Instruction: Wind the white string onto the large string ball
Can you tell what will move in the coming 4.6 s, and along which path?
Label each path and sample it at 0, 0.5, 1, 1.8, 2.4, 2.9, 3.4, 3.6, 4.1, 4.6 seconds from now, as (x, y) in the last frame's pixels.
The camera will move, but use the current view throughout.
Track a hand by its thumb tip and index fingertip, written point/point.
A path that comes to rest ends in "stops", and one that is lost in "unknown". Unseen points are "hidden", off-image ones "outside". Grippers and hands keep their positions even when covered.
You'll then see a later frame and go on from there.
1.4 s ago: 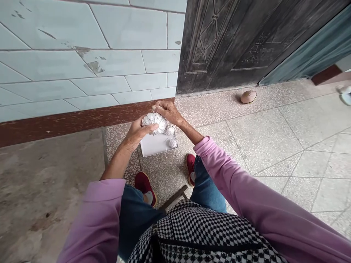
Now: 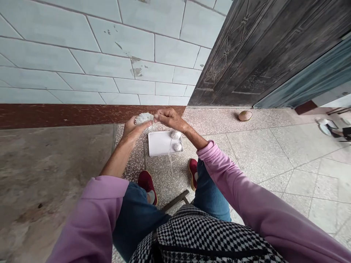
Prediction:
large white string ball: (144, 121) (154, 132) (138, 112) (160, 124) (171, 130) (144, 109) (88, 99) (90, 99) (154, 108) (86, 104)
left hand: (153, 121)/(145, 118) (159, 128)/(156, 125) (130, 106)/(139, 108) unknown
right hand: (146, 110)/(156, 122) (146, 115)/(156, 120) (151, 113)/(159, 119) (159, 112)/(165, 120) (165, 114)/(175, 120) (160, 113)/(165, 122) (181, 99)/(186, 110) (185, 106)/(189, 110) (161, 113)/(158, 113) unknown

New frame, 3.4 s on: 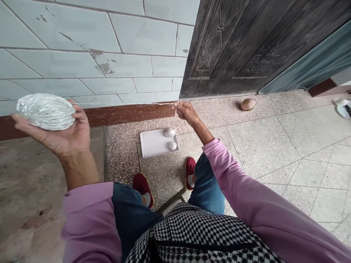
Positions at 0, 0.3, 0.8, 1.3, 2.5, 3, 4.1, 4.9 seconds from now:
large white string ball: (47, 112) (47, 112) (133, 112) (48, 117) (137, 116) (155, 129) (134, 114) (153, 127)
left hand: outside/(40, 102) outside/(39, 103) (122, 103)/(130, 104) (20, 110)/(38, 108) (146, 116)/(131, 110) (159, 130)/(159, 121) (134, 108)/(131, 109) (162, 127)/(157, 121)
right hand: (166, 97)/(174, 108) (174, 103)/(179, 107) (146, 115)/(143, 115) unknown

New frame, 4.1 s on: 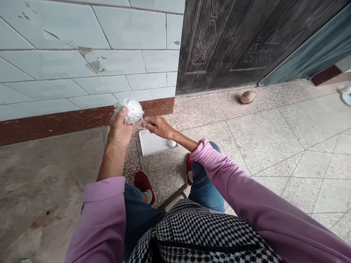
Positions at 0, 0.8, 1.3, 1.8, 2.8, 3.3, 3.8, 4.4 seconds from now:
large white string ball: (129, 112) (149, 124) (152, 124) (146, 120) (140, 116) (154, 126) (155, 126) (133, 110)
left hand: (128, 106)/(126, 107) (158, 123)/(153, 118) (153, 123)/(155, 115) (133, 111)/(150, 110) (146, 116)/(139, 113) (155, 124)/(155, 123) (156, 127)/(156, 123) (126, 106)/(135, 103)
right hand: (138, 123)/(149, 128) (142, 115)/(156, 119) (143, 106)/(157, 113) (145, 111)/(156, 118) (138, 123)/(153, 127) (146, 111)/(160, 114) (146, 111)/(159, 112) (148, 117)/(154, 123)

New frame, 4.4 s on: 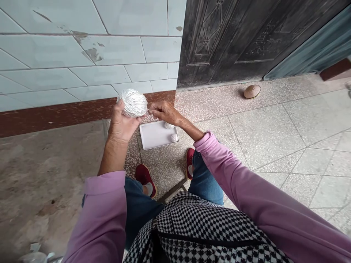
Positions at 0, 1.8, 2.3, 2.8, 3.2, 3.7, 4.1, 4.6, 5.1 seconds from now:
large white string ball: (133, 103) (53, 91) (41, 98) (28, 105) (125, 98) (135, 108) (153, 121) (152, 117) (147, 109)
left hand: (124, 98)/(134, 95) outside/(60, 81) unknown
right hand: (148, 111)/(154, 116) (149, 96)/(158, 103) (187, 104)/(187, 107) (187, 106)/(182, 105) (136, 110)/(139, 111) (136, 117)/(149, 122) (143, 100)/(158, 109) (142, 99)/(157, 106) (151, 101)/(158, 106)

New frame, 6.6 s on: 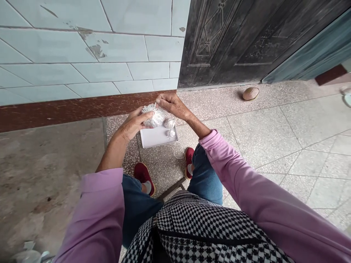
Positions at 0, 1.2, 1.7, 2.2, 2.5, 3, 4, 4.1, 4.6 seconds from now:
large white string ball: (153, 116) (143, 110) (151, 115) (38, 88) outside (97, 89) (142, 110) (148, 113) (149, 109)
left hand: (156, 112)/(153, 109) (149, 112)/(142, 106) (156, 116)/(152, 109) outside/(50, 89) outside/(11, 107) (70, 86)/(86, 92) (145, 112)/(141, 104) (147, 113)/(146, 106) (151, 109)/(147, 100)
right hand: (147, 95)/(158, 108) (144, 106)/(155, 112) (144, 100)/(158, 106) (165, 90)/(174, 97) (182, 100)/(185, 103) (148, 99)/(143, 95) (137, 95)/(150, 106) (137, 92)/(153, 103) (143, 85)/(157, 97)

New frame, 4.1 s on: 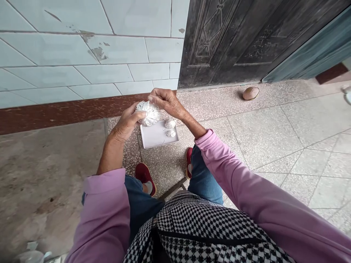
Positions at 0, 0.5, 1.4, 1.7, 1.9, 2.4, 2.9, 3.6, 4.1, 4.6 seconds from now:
large white string ball: (148, 113) (149, 109) (141, 109) (154, 114) (153, 113) (153, 110) (134, 105) (156, 112) (134, 100) (135, 100)
left hand: (147, 113)/(147, 106) (152, 109)/(147, 101) (150, 112)/(140, 103) (155, 116)/(156, 108) (151, 109)/(156, 106) (154, 111)/(153, 103) (143, 104)/(128, 99) (155, 113)/(156, 108) (142, 102)/(127, 95) unknown
right hand: (137, 92)/(154, 103) (144, 85)/(158, 97) (139, 99)/(151, 110) (143, 88)/(161, 98) (142, 89)/(159, 98) (144, 93)/(159, 100) (140, 120)/(147, 126) (152, 98)/(162, 103) (138, 116)/(146, 122) (150, 81)/(160, 101)

